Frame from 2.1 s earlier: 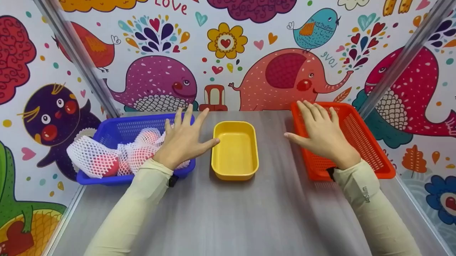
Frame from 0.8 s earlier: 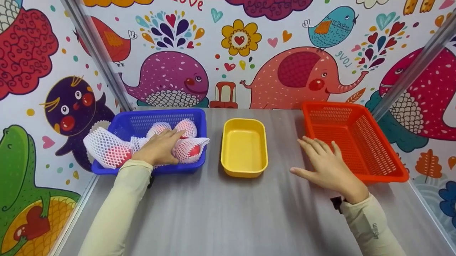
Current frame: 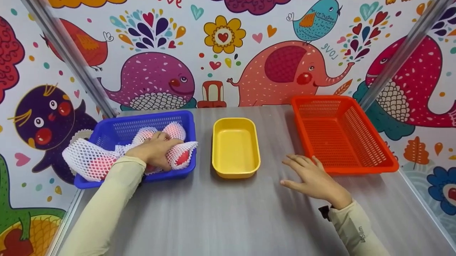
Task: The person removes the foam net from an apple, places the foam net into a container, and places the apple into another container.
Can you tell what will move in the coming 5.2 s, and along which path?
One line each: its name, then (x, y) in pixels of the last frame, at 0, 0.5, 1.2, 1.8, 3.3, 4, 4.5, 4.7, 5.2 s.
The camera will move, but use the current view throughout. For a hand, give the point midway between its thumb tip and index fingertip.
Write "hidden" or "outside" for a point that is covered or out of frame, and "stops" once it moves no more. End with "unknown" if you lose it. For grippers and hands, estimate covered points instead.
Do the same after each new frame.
red apple: (180, 156) (181, 154) (187, 157) (220, 192) (242, 206) (251, 205) (258, 206) (267, 201) (276, 204)
white foam net: (182, 155) (183, 154) (193, 157) (225, 192) (245, 205) (248, 204) (251, 207) (246, 207) (239, 170)
left hand: (178, 160) (179, 158) (189, 161) (218, 196) (239, 209) (242, 207) (233, 219) (228, 220) (221, 177)
right hand: (281, 175) (278, 175) (279, 181) (281, 187) (250, 208) (255, 206) (260, 208) (266, 205) (277, 206)

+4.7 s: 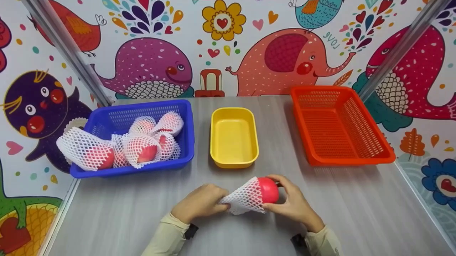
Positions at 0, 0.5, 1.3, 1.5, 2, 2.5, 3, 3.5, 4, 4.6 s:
red apple: (265, 191) (274, 194) (274, 196) (273, 195) (270, 198) (285, 177) (316, 107) (307, 105) stops
white foam net: (244, 197) (237, 160) (236, 151) (235, 147) (232, 144) stops
left hand: (226, 209) (219, 167) (220, 151) (220, 153) (227, 193) (225, 197) (220, 200) (213, 203) (213, 200) (221, 199)
right hand: (264, 194) (274, 196) (274, 198) (273, 198) (270, 200) (285, 180) (314, 110) (305, 112) (309, 106) (294, 163)

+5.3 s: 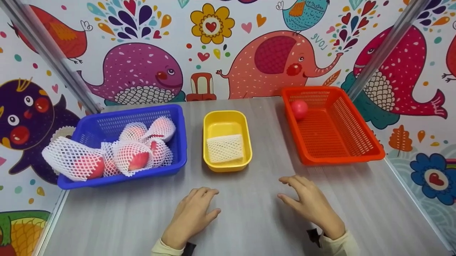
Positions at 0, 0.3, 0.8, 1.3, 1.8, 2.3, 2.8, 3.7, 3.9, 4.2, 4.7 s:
red apple: (135, 158) (135, 158) (135, 158) (142, 156) (145, 154) (141, 153) (152, 151) (221, 198) stops
white foam net: (133, 157) (133, 157) (133, 157) (141, 156) (146, 156) (144, 155) (156, 152) (225, 198) stops
left hand: (218, 205) (195, 192) (117, 150) (138, 157) (145, 158) (141, 157) (152, 152) (220, 201) (221, 204) (221, 203) (225, 201)
right hand: (278, 191) (277, 193) (275, 197) (274, 202) (269, 204) (270, 204) (272, 204) (269, 207) (269, 207) (267, 207) (258, 208)

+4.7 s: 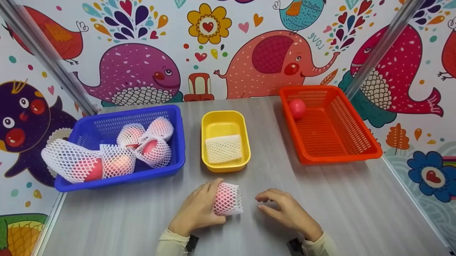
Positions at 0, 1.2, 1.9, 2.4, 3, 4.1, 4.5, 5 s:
red apple: (224, 199) (245, 204) (263, 197) (277, 187) (293, 181) (279, 188) stops
white foam net: (227, 199) (241, 205) (234, 201) (236, 189) (223, 169) (224, 122) stops
left hand: (223, 201) (229, 209) (209, 207) (211, 202) (199, 181) (208, 119) (208, 143) (207, 205)
right hand: (257, 208) (249, 207) (264, 200) (278, 191) (295, 186) (281, 193) stops

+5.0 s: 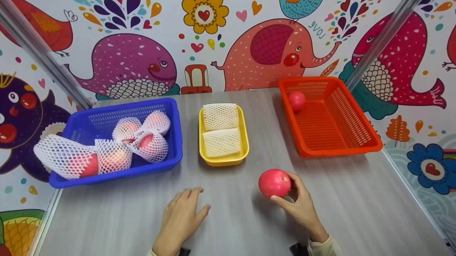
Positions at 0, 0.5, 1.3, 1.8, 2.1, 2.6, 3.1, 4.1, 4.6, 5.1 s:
red apple: (274, 184) (305, 140) (314, 97) (312, 101) stops
red apple: (151, 146) (151, 146) (151, 146) (151, 146) (151, 146) (151, 146) (151, 146) (153, 147) (151, 148) (152, 136)
white foam net: (152, 147) (152, 147) (152, 147) (152, 147) (152, 147) (152, 147) (152, 147) (154, 149) (153, 149) (155, 136)
left hand: (205, 200) (205, 207) (201, 211) (199, 211) (199, 210) (206, 209) (205, 205) (158, 146) (146, 140) (150, 139)
right hand: (276, 188) (305, 143) (313, 101) (313, 101) (313, 103) (285, 169) (272, 188) (268, 198) stops

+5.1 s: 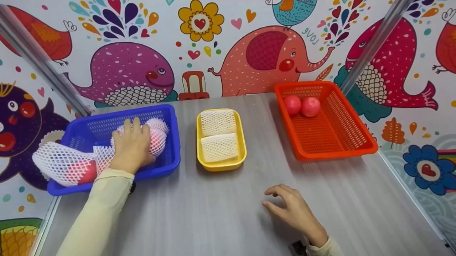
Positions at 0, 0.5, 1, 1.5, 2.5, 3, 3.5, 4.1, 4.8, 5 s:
red apple: (150, 142) (178, 160) (216, 192) (221, 197) (237, 206) (245, 201) (260, 200) stops
white foam net: (153, 142) (181, 160) (218, 192) (221, 197) (238, 206) (235, 203) (224, 154) (229, 156) (219, 152) (219, 152)
left hand: (148, 145) (177, 163) (214, 194) (220, 199) (237, 208) (224, 207) (210, 160) (214, 162) (205, 176) (201, 193)
right hand: (264, 203) (262, 204) (261, 206) (258, 206) (246, 211) (248, 205) (260, 204) stops

